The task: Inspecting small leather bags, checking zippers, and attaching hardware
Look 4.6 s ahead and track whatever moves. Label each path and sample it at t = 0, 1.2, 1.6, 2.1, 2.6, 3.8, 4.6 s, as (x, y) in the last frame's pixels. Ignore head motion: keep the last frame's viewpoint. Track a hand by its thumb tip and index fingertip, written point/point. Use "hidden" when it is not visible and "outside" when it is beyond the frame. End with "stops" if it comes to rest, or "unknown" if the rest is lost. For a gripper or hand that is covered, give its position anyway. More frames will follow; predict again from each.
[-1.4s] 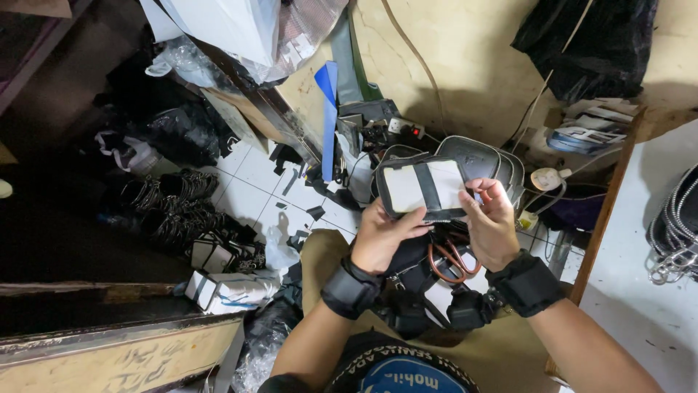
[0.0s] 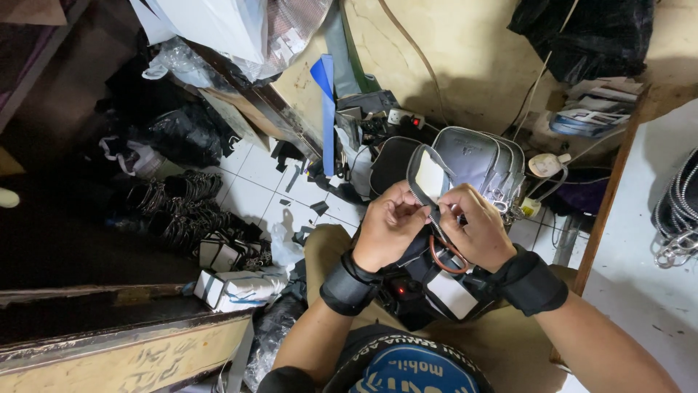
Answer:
black leather bag panel with white backing: (430, 183) (430, 194) (431, 195) (429, 195) (427, 197) (433, 207) (433, 210)
left hand: (431, 209)/(425, 196) (429, 204)/(423, 176) (432, 206)/(425, 177) (426, 205)/(418, 180) (424, 204)/(418, 177) (429, 209)/(420, 181) (429, 215)/(424, 179)

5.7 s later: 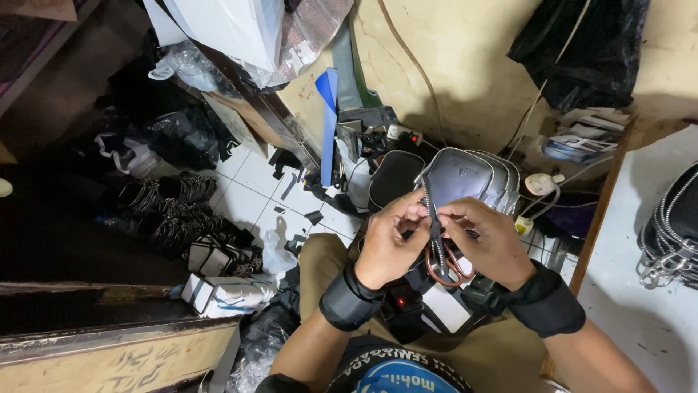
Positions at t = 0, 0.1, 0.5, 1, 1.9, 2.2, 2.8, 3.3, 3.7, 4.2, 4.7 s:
black leather bag panel with white backing: (434, 222) (433, 221) (435, 223) (437, 224) (436, 222) (436, 221) (439, 224) (438, 224) (439, 224) (422, 211) (424, 192)
left hand: (426, 225)/(422, 190) (427, 226)/(424, 189) (429, 228)/(426, 191) (429, 227)/(425, 191) (429, 225)/(424, 190) (430, 227)/(428, 192) (430, 226)/(427, 192) (430, 227)/(427, 192) (432, 226)/(426, 191) (414, 213)/(384, 165) (445, 229)/(427, 198)
right hand: (446, 219)/(441, 214) (446, 221)/(441, 215) (445, 223)/(443, 219) (450, 223)/(443, 216) (448, 219)/(444, 215) (446, 218)/(440, 220) (444, 216)/(442, 221) (445, 218)/(443, 222) (456, 213)/(453, 216) (417, 246)/(432, 201) (445, 215)/(438, 208)

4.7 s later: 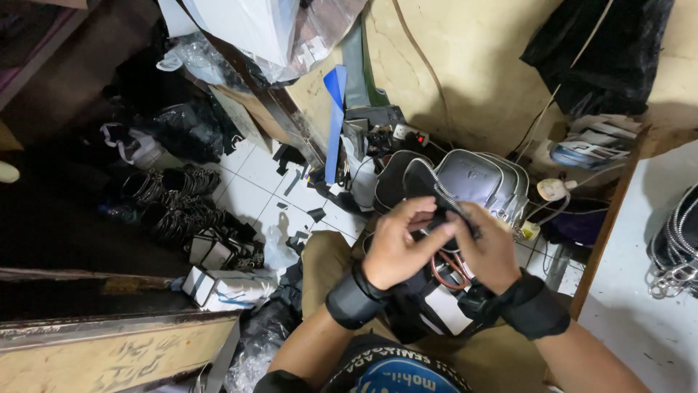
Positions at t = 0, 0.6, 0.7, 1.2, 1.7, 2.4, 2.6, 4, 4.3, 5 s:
black leather bag panel with white backing: (433, 194) (439, 202) (441, 203) (454, 206) (453, 207) (429, 202) (427, 203) (438, 201) (436, 200) (438, 192)
left hand: (453, 232)/(435, 200) (426, 224)/(436, 217) (428, 223)/(438, 215) (439, 224)/(450, 217) (438, 223)/(449, 219) (414, 216)/(422, 208) (414, 220)/(421, 211) (421, 218)/(429, 211) (421, 220)/(428, 213) (416, 214)/(422, 207)
right hand: (453, 219)/(446, 211) (446, 221)/(444, 198) (446, 221)/(445, 196) (452, 214)/(460, 205) (456, 216)/(459, 216) (433, 224)/(431, 224) (427, 222)/(436, 208) (439, 212)/(439, 212) (432, 216)/(439, 208) (422, 229)/(424, 228)

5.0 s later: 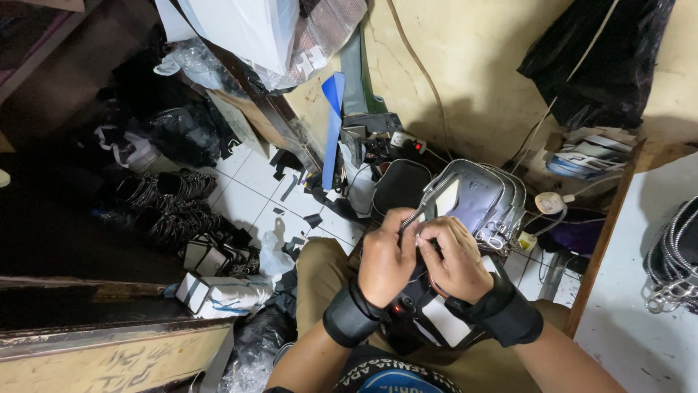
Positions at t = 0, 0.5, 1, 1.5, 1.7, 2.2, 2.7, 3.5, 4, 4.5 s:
black leather bag panel with white backing: (435, 202) (436, 207) (433, 210) (422, 207) (413, 199) (423, 194) (412, 196) (345, 210) (331, 211) (330, 211)
scissors with red-brown handles: (435, 282) (435, 282) (435, 282) (435, 282) (435, 282) (435, 282) (435, 282) (436, 264) (443, 242) (421, 247)
left hand: (413, 225)/(419, 217) (420, 230)/(426, 222) (421, 232)/(427, 225) (423, 228)/(430, 222) (443, 237)/(436, 218) (403, 219)/(373, 192) (404, 218)/(394, 205) (370, 217)/(358, 199) (359, 218)/(351, 204) (365, 212)/(358, 205)
right hand: (419, 238)/(421, 237) (433, 222)/(438, 217) (433, 223)/(436, 226) (432, 231)/(436, 213) (441, 223)/(439, 213) (449, 217)/(455, 209) (442, 223)/(454, 222) (450, 270)/(453, 255) (469, 271)/(461, 249) (445, 276)/(439, 238)

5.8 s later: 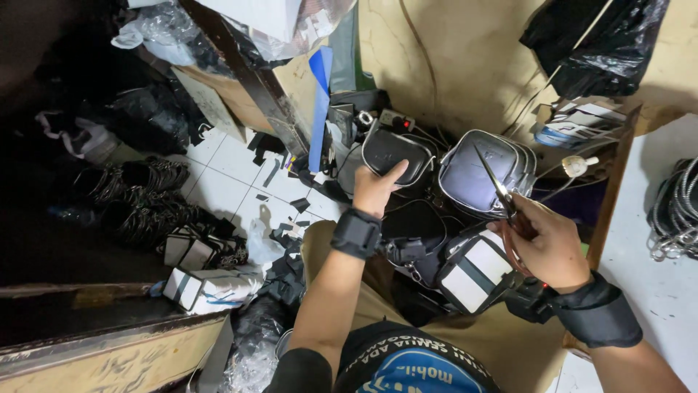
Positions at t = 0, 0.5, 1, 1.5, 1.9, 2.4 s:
black leather bag panel with white backing: (395, 156) (408, 169) stops
scissors with red-brown handles: (506, 203) (558, 220) (649, 261) (625, 268) (631, 264) (641, 256)
black leather bag panel with piping: (414, 227) (414, 227) (414, 227) (414, 227) (414, 234) (424, 212)
left hand: (403, 167)/(399, 164) (403, 188)/(402, 186) (413, 212)/(396, 213) (400, 221)/(383, 215) (401, 239)/(381, 210) (392, 210)/(383, 207)
right hand: (506, 227)/(510, 194) (570, 257)/(575, 217) (644, 279)/(677, 262) (628, 290)/(645, 280) (549, 251)/(562, 221) (454, 218)/(457, 202)

